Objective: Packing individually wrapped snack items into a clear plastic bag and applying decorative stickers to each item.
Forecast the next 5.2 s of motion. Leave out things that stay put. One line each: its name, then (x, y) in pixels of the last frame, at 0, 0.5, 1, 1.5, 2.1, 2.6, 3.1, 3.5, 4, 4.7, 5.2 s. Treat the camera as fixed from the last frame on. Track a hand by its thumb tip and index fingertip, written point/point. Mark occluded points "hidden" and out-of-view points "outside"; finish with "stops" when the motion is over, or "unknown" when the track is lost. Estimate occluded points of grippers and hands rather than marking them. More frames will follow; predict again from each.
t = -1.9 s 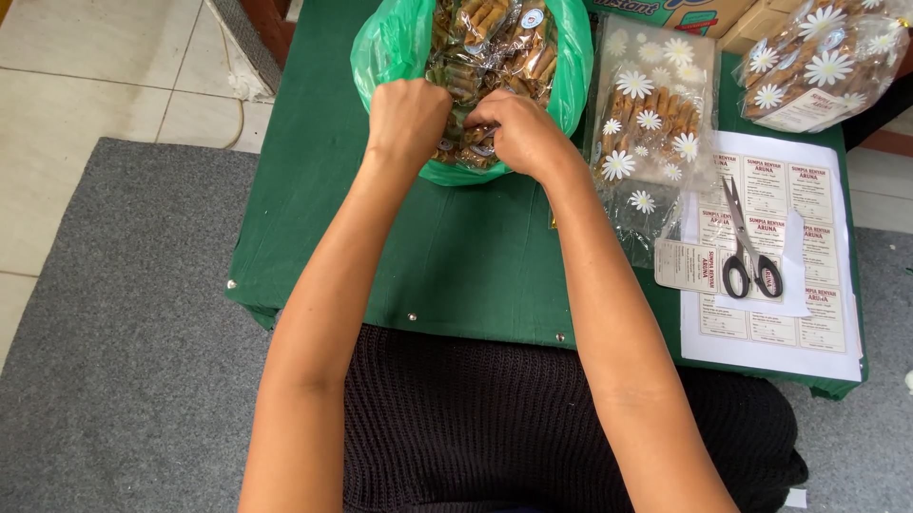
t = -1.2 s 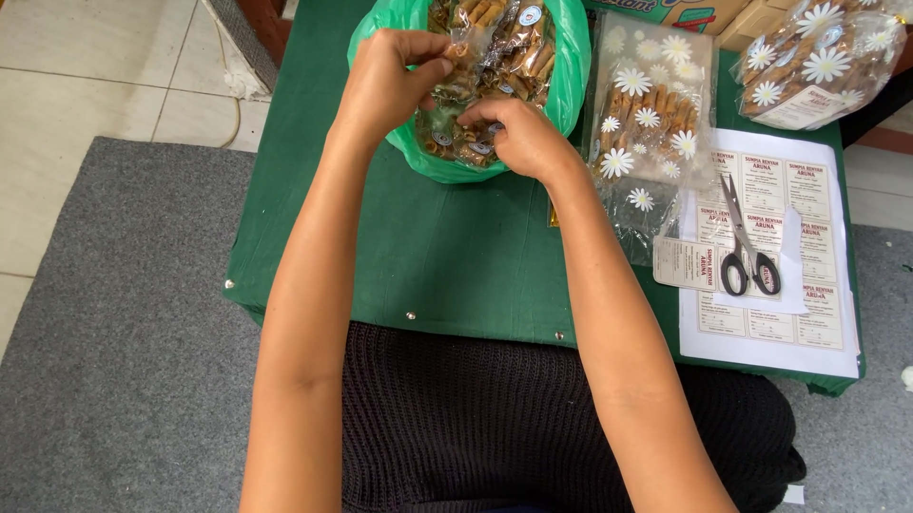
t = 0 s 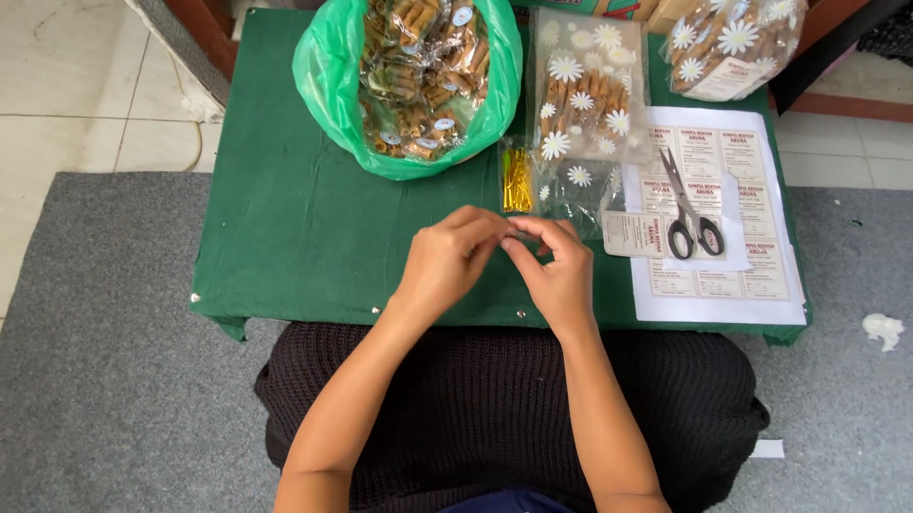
wrapped snack packet: (516, 232) (565, 255) (583, 243) (580, 201) (570, 156) (568, 148) stops
left hand: (496, 236)/(505, 237) (538, 264)/(531, 246) (566, 263)/(571, 247) (535, 246)/(564, 215) (559, 246)/(562, 207) (560, 244)/(563, 207) (554, 239)/(563, 206) (481, 195)/(491, 178) (356, 155)/(355, 144) (375, 148)/(376, 158) (368, 127)/(346, 134)
right hand: (501, 242)/(512, 219) (588, 270)/(603, 263) (603, 287)/(593, 266) (568, 261)/(573, 223) (545, 225)/(562, 175) (545, 212)/(555, 172) (554, 245)/(551, 201) (496, 213)/(496, 201) (382, 136)/(378, 133) (386, 162)/(380, 134) (397, 167)/(386, 160)

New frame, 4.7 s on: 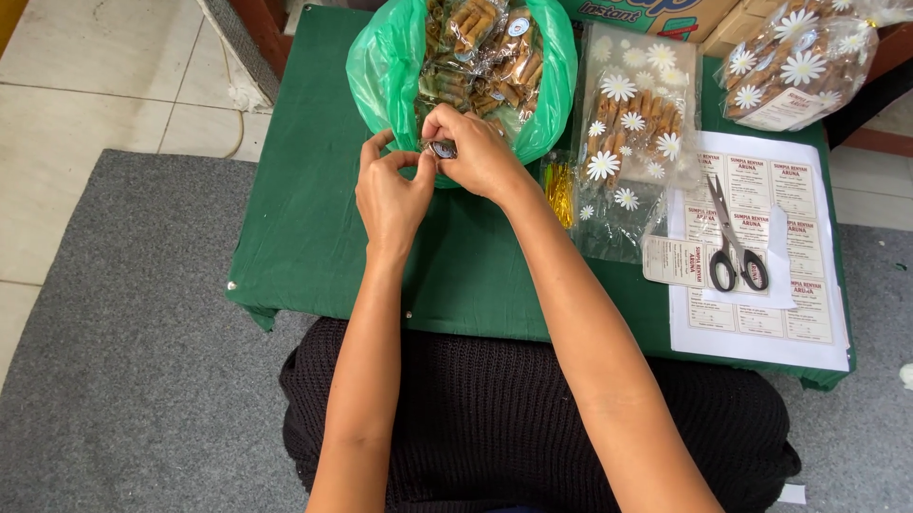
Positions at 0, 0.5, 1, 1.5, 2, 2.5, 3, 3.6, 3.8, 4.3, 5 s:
wrapped snack packet: hidden hidden hidden (410, 120) (464, 129) (540, 240) (602, 284) (632, 296) (628, 294) (624, 281) (634, 243)
left hand: (424, 155)/(423, 165) (419, 133)/(397, 139) (387, 132)/(386, 118) (374, 139)/(375, 110) (461, 151)/(457, 109) (550, 229)/(550, 220) (593, 297)/(604, 271) (608, 292)/(605, 258) (602, 282)/(597, 256) (599, 260)/(599, 246) (580, 252)/(610, 230)
right hand: (432, 169)/(430, 141) (441, 175)/(431, 167) (421, 118)/(411, 103) (413, 112)/(411, 93) (482, 113)/(479, 102) (558, 232)/(566, 203) (612, 295)/(623, 277) (655, 312)/(682, 302) (648, 317)/(652, 303) (628, 328)/(621, 307) (609, 300)/(635, 267)

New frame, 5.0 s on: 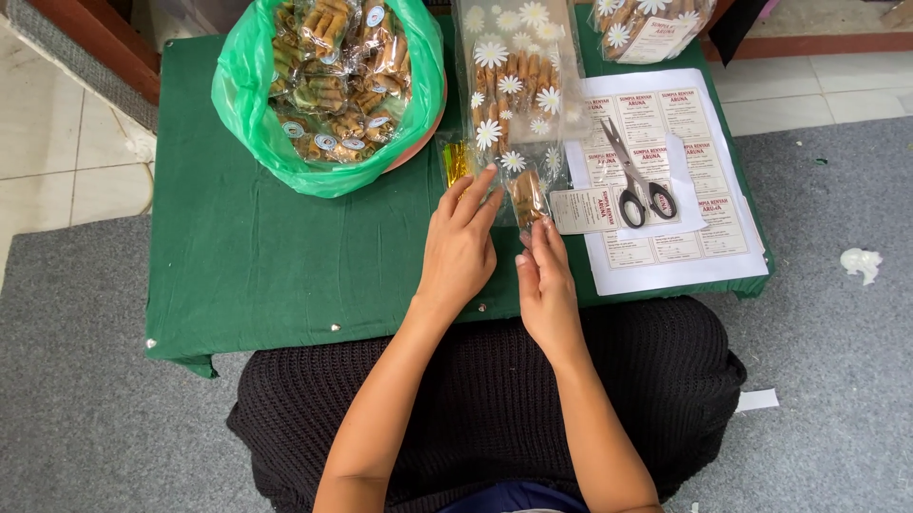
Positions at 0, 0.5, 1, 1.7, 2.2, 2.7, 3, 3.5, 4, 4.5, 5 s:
wrapped snack packet: (528, 200) (522, 156) (520, 132) (518, 131) (517, 129) stops
left hand: (480, 221)/(501, 193) (500, 218)/(503, 185) (499, 215)/(504, 190) (498, 215)/(505, 189) (499, 216)/(502, 191) (495, 217)/(503, 198) (469, 208)/(481, 191) (289, 147)/(239, 129) (257, 157)/(253, 146) (260, 161)/(256, 147) (259, 166)/(250, 150)
right hand: (523, 260)/(539, 223) (491, 235)/(521, 187) (502, 191)/(518, 152) (496, 195)/(522, 144) (497, 191)/(521, 138) (503, 230)/(509, 194) (491, 196)/(489, 190) (310, 117)/(302, 119) (291, 125)/(286, 101) (287, 136)/(286, 126) (298, 120)/(300, 115)

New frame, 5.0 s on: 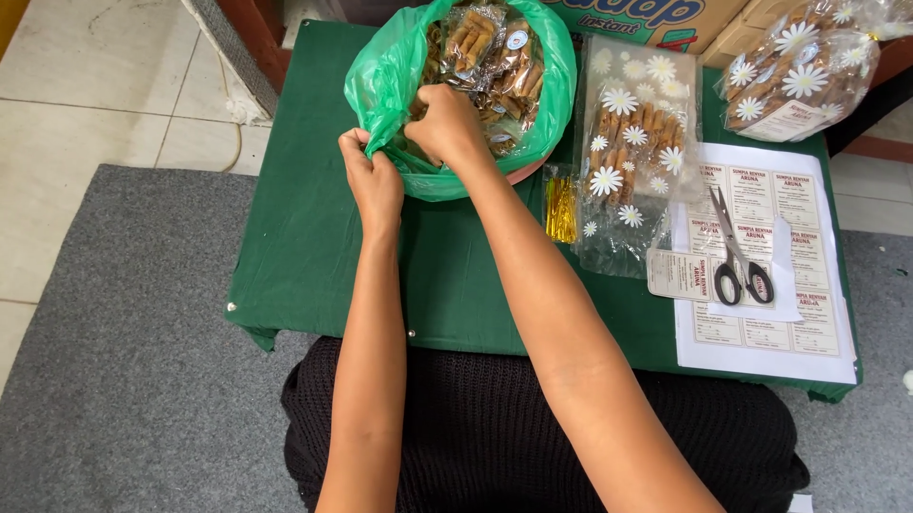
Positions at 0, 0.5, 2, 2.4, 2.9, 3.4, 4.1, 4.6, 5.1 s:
wrapped snack packet: hidden (421, 135) (506, 105) (520, 98) (578, 84) (569, 107) (582, 233) (642, 311) (661, 300)
wrapped snack packet: hidden hidden (491, 137) (497, 149) (486, 75) (523, 61) (531, 102) hidden hidden
left hand: (373, 165)/(371, 149) (375, 161)/(373, 143) (470, 122)/(453, 87) (502, 123)/(499, 97) (486, 68)/(491, 61) (520, 72)/(526, 40) (599, 206)/(604, 193) (609, 298)/(622, 292) (593, 279)/(620, 275)
right hand: (419, 128)/(424, 125) (432, 133)/(434, 95) (517, 106)/(530, 63) (522, 89)/(529, 67) (588, 70)/(594, 62) (583, 86)/(592, 65) (604, 212)/(612, 204) (644, 326)/(644, 335) (625, 350)/(657, 312)

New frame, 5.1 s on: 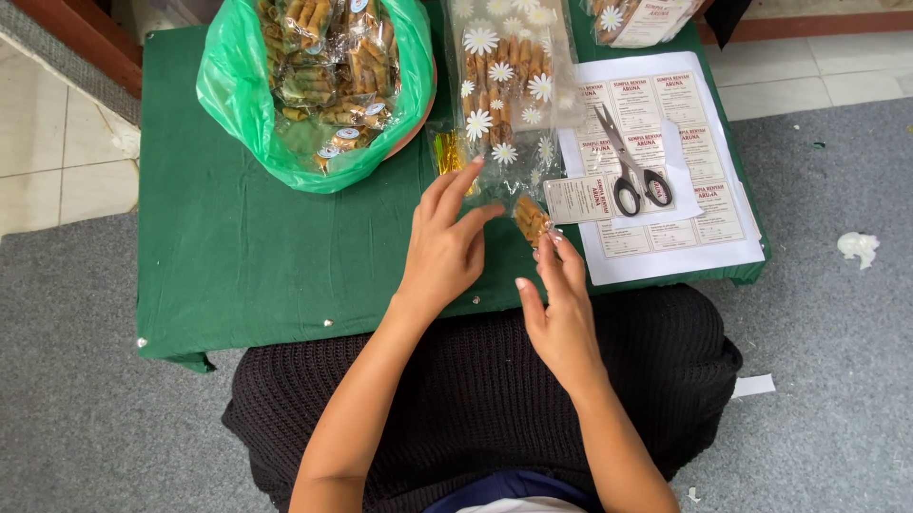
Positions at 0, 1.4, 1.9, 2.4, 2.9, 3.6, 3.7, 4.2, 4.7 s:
wrapped snack packet: (532, 222) (531, 136) (520, 130) (522, 130) (520, 119) stops
wrapped snack packet: hidden hidden hidden hidden hidden hidden hidden (369, 92) (364, 64)
left hand: (477, 220)/(497, 209) (519, 217)/(521, 177) (519, 219)/(519, 180) (522, 220)/(522, 181) (515, 218)/(520, 198) (307, 111)/(320, 72) (316, 114)/(339, 81) (347, 128)/(358, 95) (325, 119)/(340, 119)
right hand: (524, 281)/(543, 236) (483, 217)/(511, 163) (487, 206)/(530, 145) (488, 203)/(502, 161) (493, 234)/(507, 189) (387, 79)/(380, 69) (380, 69)/(372, 60) (370, 83)/(360, 85) (379, 33)/(373, 26)

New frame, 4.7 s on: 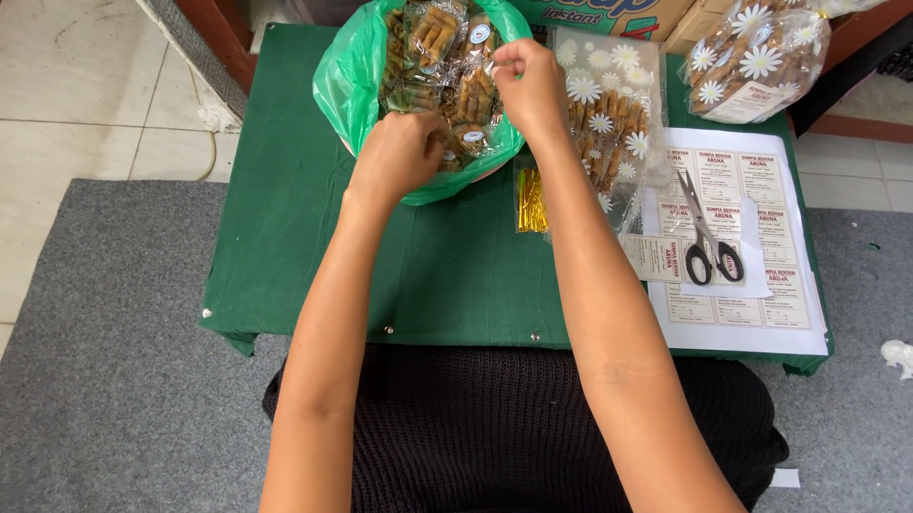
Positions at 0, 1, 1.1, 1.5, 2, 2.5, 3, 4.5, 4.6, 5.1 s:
wrapped snack packet: (475, 95) (472, 87) (477, 89) (548, 151) (591, 219) (613, 291) (616, 258) (625, 194) stops
left hand: (430, 140)/(441, 142) (461, 119)/(449, 84) (472, 116)/(456, 70) (521, 169)/(536, 147) (579, 229)/(587, 206) (589, 280)/(606, 261) (591, 268)/(618, 237) (616, 278)/(616, 242) stops
right hand: (497, 71)/(493, 64) (489, 71)/(502, 58) (499, 75)/(509, 59) (577, 135)/(575, 130) (622, 214)/(638, 197) (623, 329)/(614, 301) (573, 303)/(593, 273) (571, 236)/(616, 203) (571, 231)/(625, 198) (567, 230)/(622, 197)

